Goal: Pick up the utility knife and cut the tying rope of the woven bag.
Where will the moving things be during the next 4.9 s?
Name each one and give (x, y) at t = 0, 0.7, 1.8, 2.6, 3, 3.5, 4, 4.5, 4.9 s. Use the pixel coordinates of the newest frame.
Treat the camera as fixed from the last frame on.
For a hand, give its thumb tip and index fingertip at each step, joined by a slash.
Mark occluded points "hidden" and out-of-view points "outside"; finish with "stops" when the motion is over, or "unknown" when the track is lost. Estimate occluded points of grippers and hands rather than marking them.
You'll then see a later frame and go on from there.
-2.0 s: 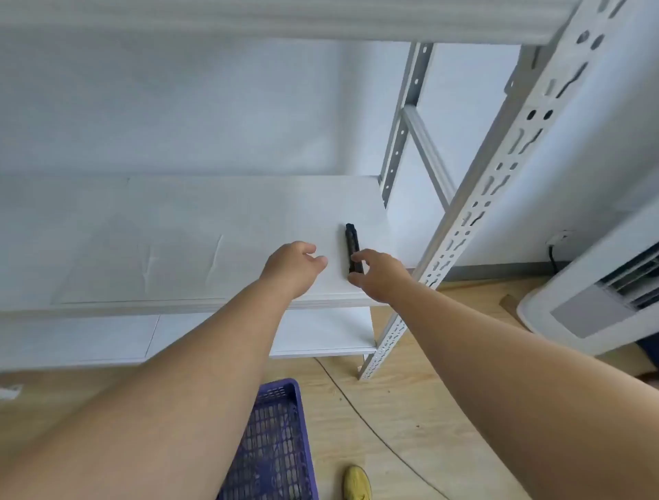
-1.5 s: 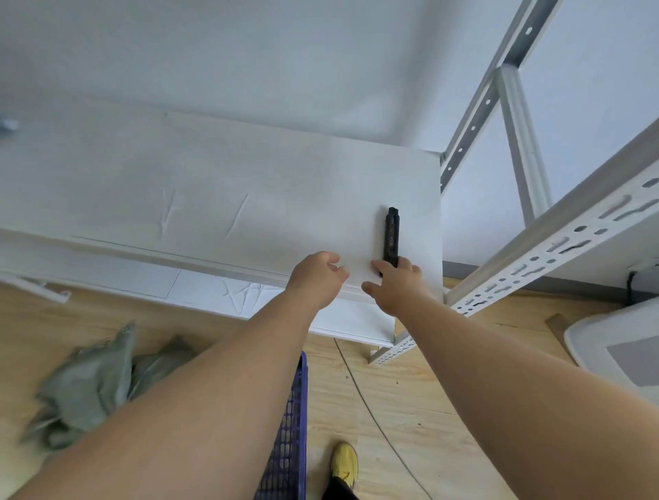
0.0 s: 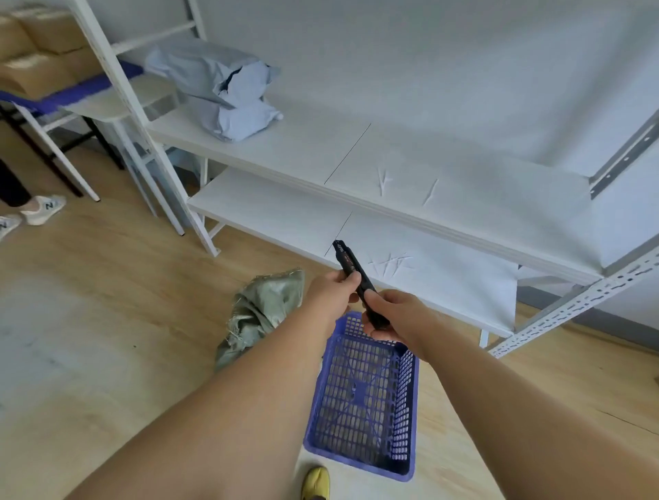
black utility knife: (360, 283) (258, 307) (257, 367) (296, 375) (301, 349) (291, 356) (280, 362) (283, 360) (288, 367)
green woven bag: (263, 320) (263, 320) (263, 320) (263, 320) (267, 351) (262, 362) (253, 369) stops
thin white tying rope: hidden (282, 350) (282, 350) (282, 350) (282, 350) (266, 354) (251, 362) stops
left hand: (358, 274)/(364, 276) (250, 284)/(253, 280) (215, 348)/(220, 344) (271, 357)/(276, 348) (289, 344)/(280, 339) (266, 347)/(277, 341) (260, 360)/(264, 344) (259, 354)/(267, 352) (264, 362)/(269, 346)
right hand: (364, 293)/(361, 308) (259, 300)/(251, 322) (244, 361)/(255, 357) (290, 376)/(297, 370) (290, 349)/(298, 347) (279, 345)/(287, 345) (266, 354)/(274, 353) (273, 350)/(274, 349) (280, 353)/(284, 351)

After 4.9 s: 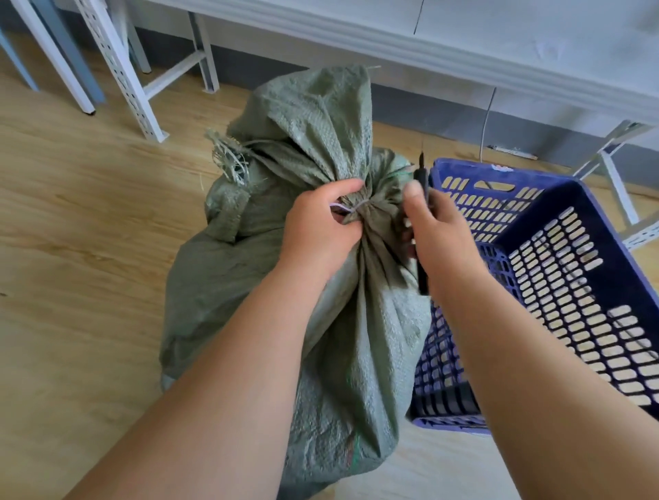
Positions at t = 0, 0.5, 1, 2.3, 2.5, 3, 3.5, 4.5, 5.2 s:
black utility knife: (423, 229) (391, 233) (400, 229) (411, 267) (410, 266) (414, 265) (397, 239) (427, 235) (405, 209)
green woven bag: (293, 289) (310, 270) (307, 274) (296, 284) (294, 287) (299, 285) (300, 280) (290, 289) (308, 275)
thin white tying rope: (348, 207) (347, 209) (354, 206) (345, 197) (349, 199) (350, 197) (352, 197) (333, 191) (342, 177)
left hand: (356, 223)/(366, 178) (347, 214)/(348, 164) (347, 212)/(349, 161) (354, 207)/(345, 183) (353, 207)/(350, 197) (353, 205)/(353, 192) (357, 202)/(349, 187) (346, 197)/(344, 196) (355, 176)/(356, 144)
right hand: (408, 185)/(399, 196) (378, 231)/(376, 196) (395, 230)/(389, 196) (387, 220)/(369, 203) (387, 218)/(368, 204) (390, 215)/(368, 211) (390, 220)/(371, 199) (409, 194)/(385, 190) (395, 195)/(393, 180)

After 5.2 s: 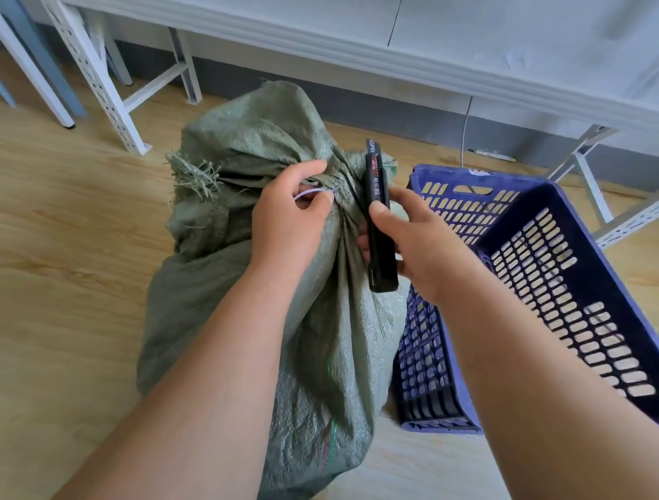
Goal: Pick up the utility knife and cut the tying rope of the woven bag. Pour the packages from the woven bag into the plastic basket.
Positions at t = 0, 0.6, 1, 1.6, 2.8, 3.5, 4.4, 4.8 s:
black utility knife: (379, 219) (373, 219) (372, 214) (456, 76) (584, 51) (409, 157) (581, 181) (656, 260)
green woven bag: (278, 291) (277, 296) (277, 295) (332, 264) (332, 264) (390, 282) (362, 248) (376, 280)
thin white tying rope: (312, 192) (306, 188) (309, 188) (383, 45) (548, 42) hidden hidden hidden
left hand: (328, 188)/(328, 157) (317, 189)/(311, 181) (321, 189)/(317, 185) outside/(356, 1) (555, 66)/(539, 52) (355, 143)/(285, 82) (446, 281)/(421, 170) (457, 318)/(457, 243)
right hand: (368, 206)/(366, 191) (368, 234)/(359, 183) (363, 234)/(368, 201) (401, 62)/(402, 76) (555, 48)/(556, 57) (378, 156)/(387, 158) (530, 167)/(554, 179) (610, 248)/(629, 260)

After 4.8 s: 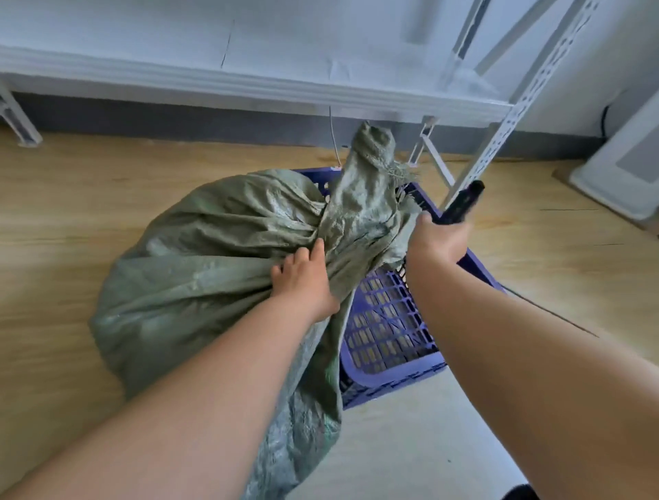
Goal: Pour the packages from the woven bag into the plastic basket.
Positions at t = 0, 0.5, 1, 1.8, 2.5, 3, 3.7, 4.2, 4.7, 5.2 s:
black utility knife: (453, 213) (392, 315) (307, 195) (180, 293) (239, 220) (296, 198) (477, 63) outside outside outside
green woven bag: (252, 289) (260, 308) (286, 337) (242, 354) (227, 367) (225, 335) (328, 104) outside outside outside
left hand: (333, 300)/(318, 236) (353, 323)/(352, 287) (285, 249)/(278, 217) (119, 321)/(119, 354) (101, 346)/(103, 363) (81, 335)/(88, 345) outside outside outside outside
right hand: (423, 211)/(440, 217) (385, 322)/(386, 322) (305, 218)/(298, 175) (170, 321)/(168, 287) (231, 236)/(231, 227) (288, 214)/(287, 213) (450, 69)/(438, 57) outside outside outside

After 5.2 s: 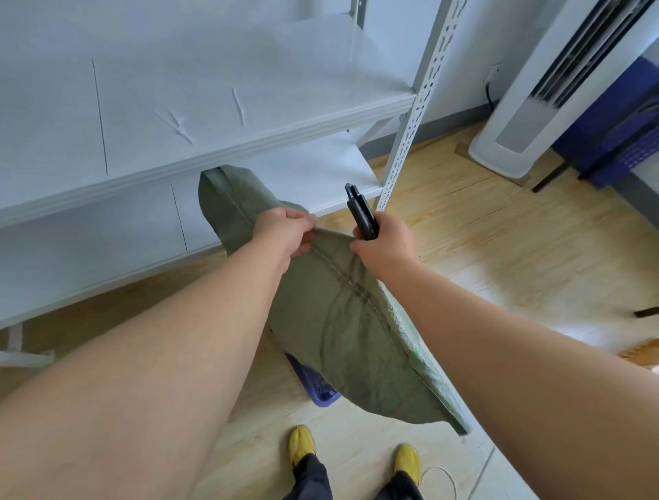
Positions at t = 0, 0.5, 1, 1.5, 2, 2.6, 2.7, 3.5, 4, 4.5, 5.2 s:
black utility knife: (367, 224) (367, 259) (437, 315) (469, 330) (469, 350) (457, 356) (459, 336) (437, 238) (405, 258) (419, 264) (378, 226)
green woven bag: (335, 304) (345, 335) (356, 314) (362, 297) (354, 286) (347, 287) (355, 284) (368, 302) (340, 309) (339, 298) (323, 278)
left hand: (316, 220)/(308, 219) (323, 274)/(326, 276) (369, 278)/(373, 268) (427, 312)/(431, 300) (436, 331)/(444, 320) (418, 330)/(426, 314) (417, 328)/(433, 305) (350, 206)/(368, 208) (374, 243)/(369, 225) (321, 241)/(350, 218) (331, 182)/(345, 186)
right hand: (357, 243)/(356, 232) (354, 278)/(353, 269) (416, 315)/(420, 309) (473, 347)/(465, 323) (465, 359)/(462, 348) (449, 356)/(447, 353) (442, 338)/(448, 331) (402, 229)/(415, 233) (370, 250)/(381, 255) (382, 253)/(394, 260) (328, 220)/(355, 197)

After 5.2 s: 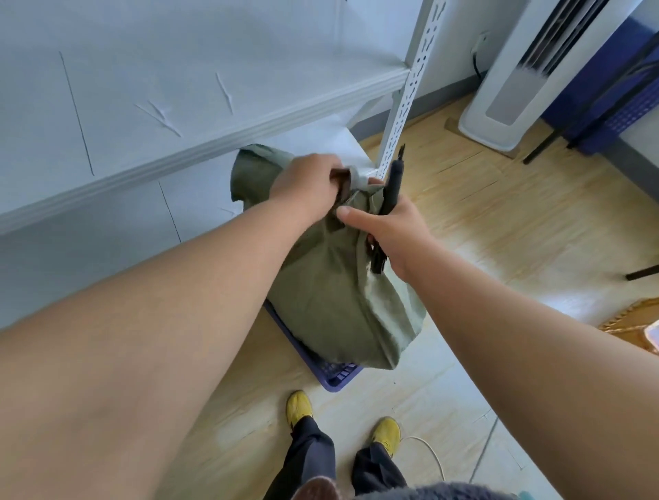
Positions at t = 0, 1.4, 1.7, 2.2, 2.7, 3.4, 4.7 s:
black utility knife: (388, 211) (364, 193) (352, 202) (346, 221) (366, 233) (370, 239) (376, 259)
green woven bag: (335, 268) (331, 268) (320, 264) (310, 246) (319, 245) (339, 260) (339, 278)
left hand: (336, 169)/(350, 172) (291, 201)/(286, 199) (281, 193)/(279, 192) (317, 193)/(312, 185) (308, 229)/(294, 236) (387, 281)/(339, 274) (374, 292)/(320, 280)
right hand: (338, 209)/(361, 182) (321, 179)/(333, 171) (307, 200)/(328, 168) (320, 214)/(333, 216) (334, 243)/(347, 220) (344, 245)/(355, 245) (351, 265)/(362, 265)

